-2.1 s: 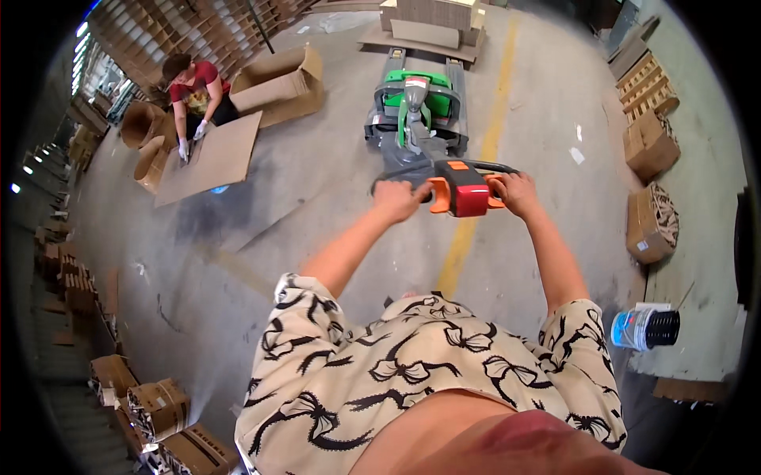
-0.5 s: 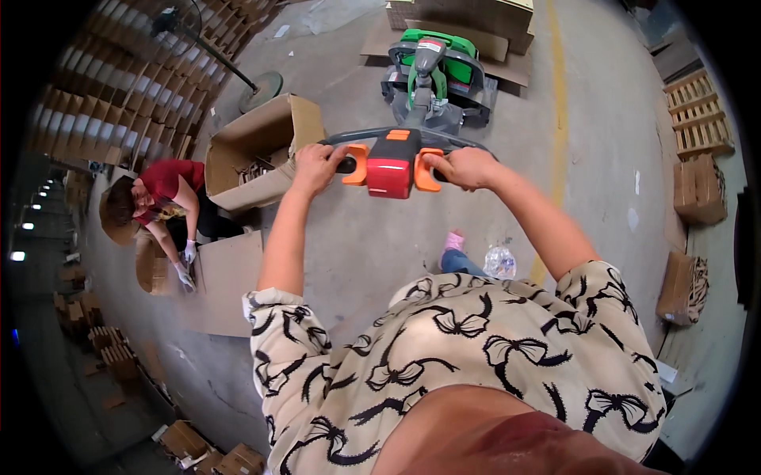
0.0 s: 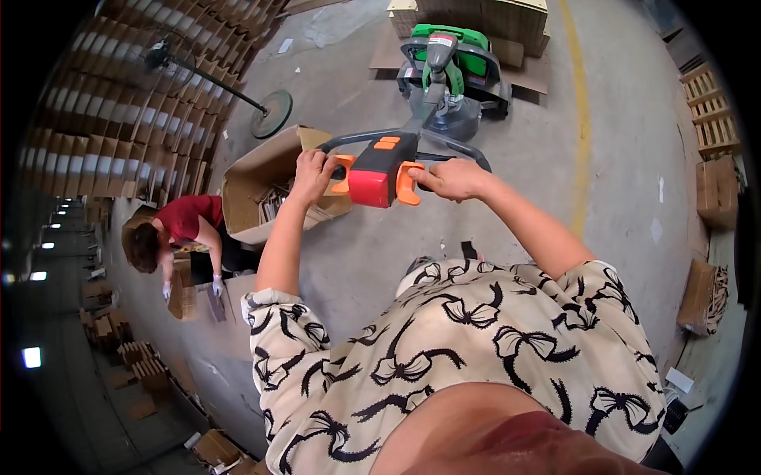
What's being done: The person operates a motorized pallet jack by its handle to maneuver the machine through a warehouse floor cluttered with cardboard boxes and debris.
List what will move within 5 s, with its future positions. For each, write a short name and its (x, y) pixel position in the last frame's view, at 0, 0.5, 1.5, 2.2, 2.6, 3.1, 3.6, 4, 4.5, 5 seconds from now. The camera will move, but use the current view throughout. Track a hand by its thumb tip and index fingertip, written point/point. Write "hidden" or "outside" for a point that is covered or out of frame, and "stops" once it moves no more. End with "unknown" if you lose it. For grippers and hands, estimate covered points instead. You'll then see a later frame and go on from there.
green and gray motorized pallet jack: (440, 76) (399, 46) (402, 25) (403, 21) (401, 23) (396, 34) (402, 32) (411, 36) (411, 27) (395, 14)
left hand: (334, 162)/(327, 161) (359, 131)/(344, 120) (354, 117)/(338, 105) (358, 115)/(344, 101) (359, 110)/(345, 100) (358, 125)/(347, 108) (357, 118)/(345, 105) (351, 128)/(339, 113) (343, 124)/(332, 107) (346, 95)/(336, 79)
right hand: (411, 173)/(442, 196) (418, 128)/(439, 127) (394, 64)/(391, 76) (400, 62)/(396, 72) (401, 58)/(397, 70) (402, 69)/(396, 75) (402, 66)/(398, 78) (440, 72)/(447, 93) (407, 70)/(409, 75) (384, 34)/(381, 53)

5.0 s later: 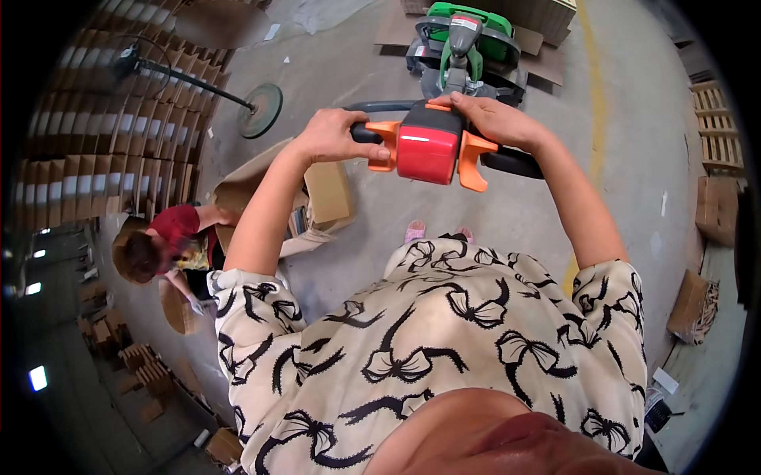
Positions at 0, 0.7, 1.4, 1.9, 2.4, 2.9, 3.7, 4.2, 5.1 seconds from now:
green and gray motorized pallet jack: (461, 57) (420, 93) (446, 85) (433, 70) (440, 59) (460, 64) (457, 68) (457, 65) (451, 60)
left hand: (386, 159)/(365, 123) (435, 24)/(412, 43) (456, 4)/(422, 14) outside outside outside (395, 170)/(379, 146) (384, 177)/(371, 151) (378, 213)/(366, 184)
right hand: (453, 93)/(434, 107) (527, 35)/(505, 43) (541, 16)/(535, 24) outside outside outside (499, 197)/(518, 167) (484, 202)/(509, 175) (499, 231)/(511, 214)

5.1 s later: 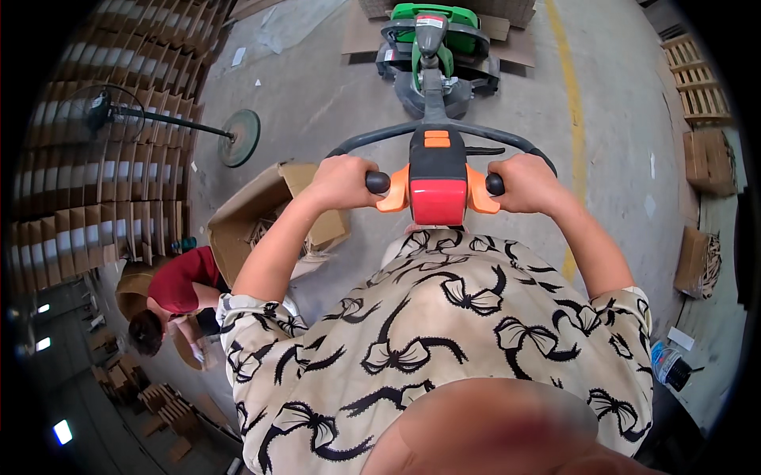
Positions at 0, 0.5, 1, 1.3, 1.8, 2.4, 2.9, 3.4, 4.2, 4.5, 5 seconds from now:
green and gray motorized pallet jack: (430, 62) (434, 59) (435, 64) (440, 63) (445, 67) (450, 62) (452, 57) (450, 56) stops
left hand: (387, 205)/(369, 183) (400, 155)/(379, 121) (394, 11)/(370, 32) (402, 2)/(374, 26) (429, 6)/(402, 19) (444, 2)/(414, 11) (448, 0)/(416, 8) outside/(412, 6) (425, 267)/(422, 265) (428, 237)/(413, 235) (545, 218)/(538, 213)
right hand: (496, 202)/(502, 186) (501, 158)/(512, 128) (510, 75)/(516, 69) (458, 64)/(472, 67) (469, 66)/(479, 57) (492, 33)/(501, 45) (529, 55)/(509, 70) (567, 57)/(549, 67) (527, 269)/(533, 278) (553, 272)/(555, 278) (596, 264)/(596, 270)

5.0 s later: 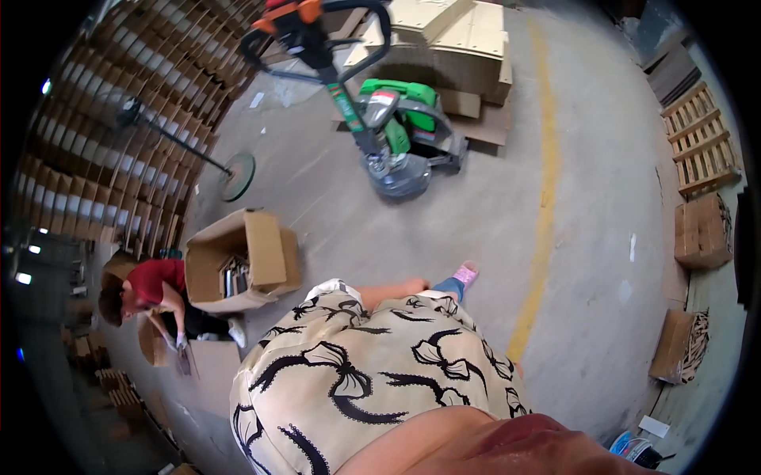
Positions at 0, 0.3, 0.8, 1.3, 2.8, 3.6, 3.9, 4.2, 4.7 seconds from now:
green and gray motorized pallet jack: (392, 128) (392, 128) (392, 128) (392, 128) (392, 128) (392, 128) (392, 128) (348, 194) (228, 207)
left hand: (432, 300)/(432, 295) (441, 247)/(433, 240) (535, 190)/(529, 190) (540, 153)/(530, 156) (633, 189)/(636, 205) (593, 374)/(598, 368) (580, 389)/(587, 382) (514, 439)/(524, 434) (179, 349)/(186, 344)
right hand: (509, 356)/(510, 363) (557, 300)/(556, 307) (609, 226)/(609, 232) (629, 143)/(629, 149) (608, 92)/(611, 94) (378, 118)/(386, 122) (162, 127)/(177, 122) (170, 72)/(205, 66) (177, 154)/(198, 131)

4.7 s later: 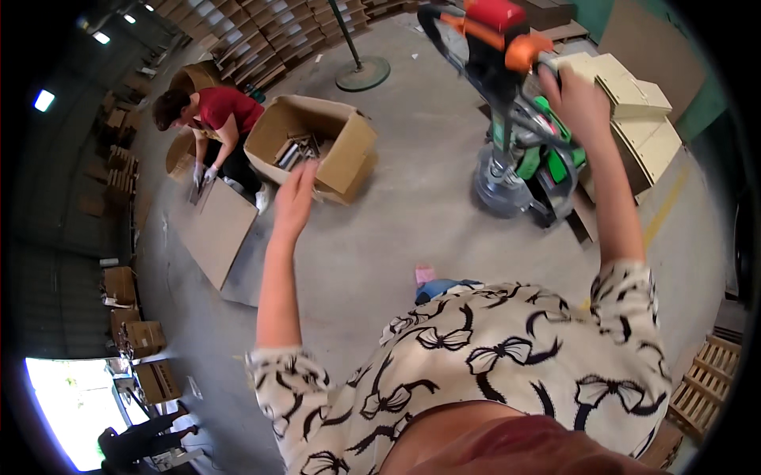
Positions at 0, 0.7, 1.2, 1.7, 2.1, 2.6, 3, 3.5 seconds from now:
green and gray motorized pallet jack: (523, 152) (538, 142) (544, 147) (547, 146) (545, 139) stops
left hand: (313, 169)/(314, 164) (464, 106)/(448, 107) (472, 132)/(459, 124) (455, 137)/(460, 126) (433, 180)/(421, 147) (417, 188)/(418, 153) (404, 189)/(416, 154) (407, 193)/(414, 159)
right hand: (542, 74)/(564, 83) (462, 202)/(461, 217) (466, 202)/(477, 215) (546, 269)/(570, 244) (446, 236)/(456, 247) (443, 234)/(438, 244) (483, 277)/(515, 263) (464, 263)/(499, 261)

